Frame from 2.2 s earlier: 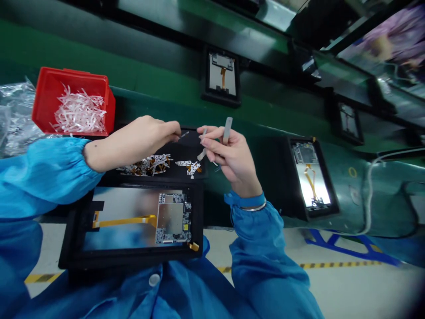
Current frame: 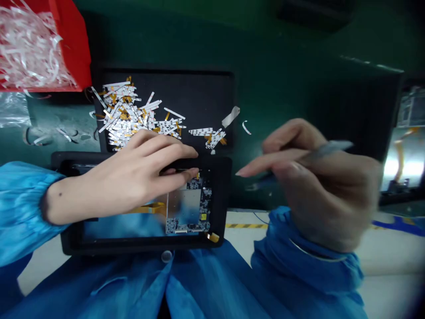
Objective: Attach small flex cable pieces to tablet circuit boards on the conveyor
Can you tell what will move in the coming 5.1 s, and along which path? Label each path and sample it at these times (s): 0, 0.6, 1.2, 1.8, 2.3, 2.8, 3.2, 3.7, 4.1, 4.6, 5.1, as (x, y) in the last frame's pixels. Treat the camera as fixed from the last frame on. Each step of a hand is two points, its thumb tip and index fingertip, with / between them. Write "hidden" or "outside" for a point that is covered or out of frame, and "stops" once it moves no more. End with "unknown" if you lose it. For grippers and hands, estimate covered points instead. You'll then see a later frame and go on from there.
metal tweezers: hidden (251, 146) (251, 144) (253, 142) (255, 143) (271, 218) (239, 256) (240, 274) (223, 278) (225, 267) (213, 280)
left hand: (177, 181)/(193, 175) (184, 178)/(190, 180) (205, 166)/(196, 168) (175, 197)/(196, 188) (171, 195)/(192, 183) (179, 178)/(191, 169) (185, 177)/(199, 156) (212, 226)/(214, 208) (208, 221)/(204, 218) (200, 217)/(201, 214) (199, 222)/(201, 219)

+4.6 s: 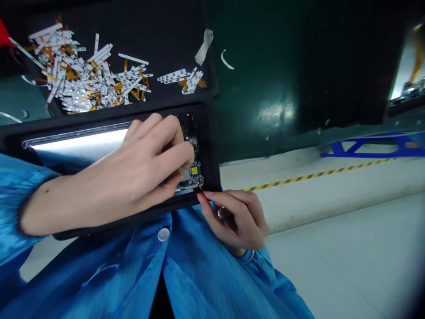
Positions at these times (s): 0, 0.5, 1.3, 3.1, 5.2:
metal tweezers: (222, 214) (211, 228) (194, 217) (195, 214) (269, 205)
left hand: (181, 167)/(184, 166) (182, 173)/(186, 172) (181, 174)/(184, 172) (179, 180)/(188, 180) (203, 188)/(188, 187)
right hand: (201, 194)/(206, 194) (197, 199)/(193, 196) (198, 204)/(191, 195) (198, 199)/(191, 191) (237, 194)/(233, 196)

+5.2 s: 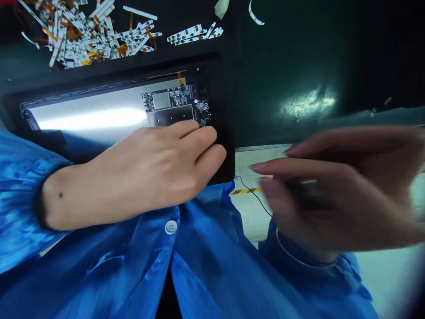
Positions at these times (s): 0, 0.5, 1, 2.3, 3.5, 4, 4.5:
metal tweezers: (302, 186) (291, 115) (277, 117) (277, 117) (296, 139) outside (423, 68)
left hand: (211, 159)/(193, 165) (211, 148)/(199, 162) (184, 173)/(195, 161) (193, 172)/(191, 175) unknown
right hand: (255, 174)/(250, 174) (247, 147)/(282, 112) (227, 153)/(264, 119) (225, 140)/(262, 117) (229, 158)/(274, 136) outside outside/(419, 64)

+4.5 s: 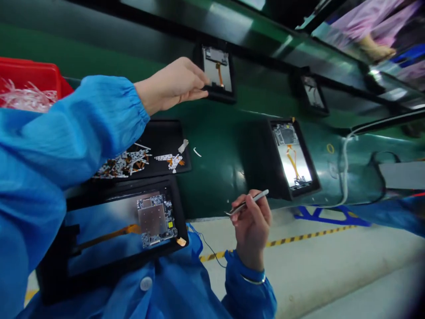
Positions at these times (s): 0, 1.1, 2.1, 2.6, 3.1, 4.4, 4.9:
metal tweezers: (248, 203) (186, 166) (174, 189) (169, 195) (165, 200) (185, 169) (188, 167)
small flex cable piece: hidden (156, 151) (153, 187) (145, 191) (150, 190) (161, 188) (164, 188)
right hand: (247, 196)/(248, 200) (164, 173)/(169, 160) (162, 191)/(157, 193) (163, 196)/(153, 195) (164, 196)/(155, 193) (171, 179)/(179, 172) (172, 177)/(181, 173)

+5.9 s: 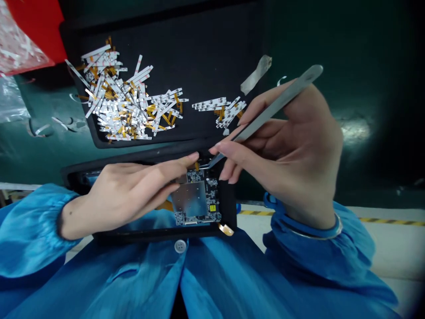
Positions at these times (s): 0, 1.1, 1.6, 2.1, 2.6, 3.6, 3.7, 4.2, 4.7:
metal tweezers: (260, 120) (250, 116) (249, 118) (282, 123) (256, 243) (237, 264) (226, 265) (218, 261) (216, 259)
left hand: (173, 183)/(190, 161) (169, 193)/(194, 179) (172, 193)/(192, 175) (172, 190)/(191, 180) (166, 183)/(195, 179) (211, 220)/(203, 215) (208, 217)/(200, 215) (185, 211)/(180, 208) (185, 214)/(181, 208)
right hand: (207, 158)/(247, 126) (207, 145)/(239, 126) (200, 156)/(233, 133) (236, 140)/(257, 134) (223, 227)/(234, 232) (220, 228)/(216, 238) (215, 228)/(211, 235) (212, 230)/(208, 235) (212, 230)/(208, 232)

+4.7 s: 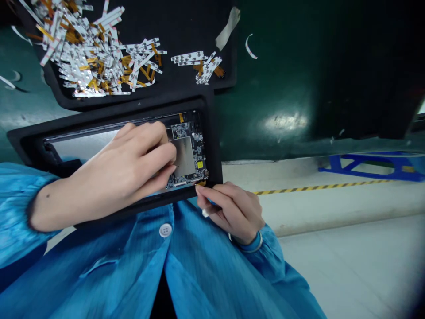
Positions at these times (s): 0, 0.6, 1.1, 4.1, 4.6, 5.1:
metal tweezers: (208, 212) (200, 204) (211, 203) (295, 144) (243, 113) (228, 124)
right hand: (201, 189)/(198, 189) (199, 189)/(194, 190) (201, 191)/(202, 188) (296, 116)/(272, 133) (223, 112)/(215, 113) (202, 127)/(210, 121)

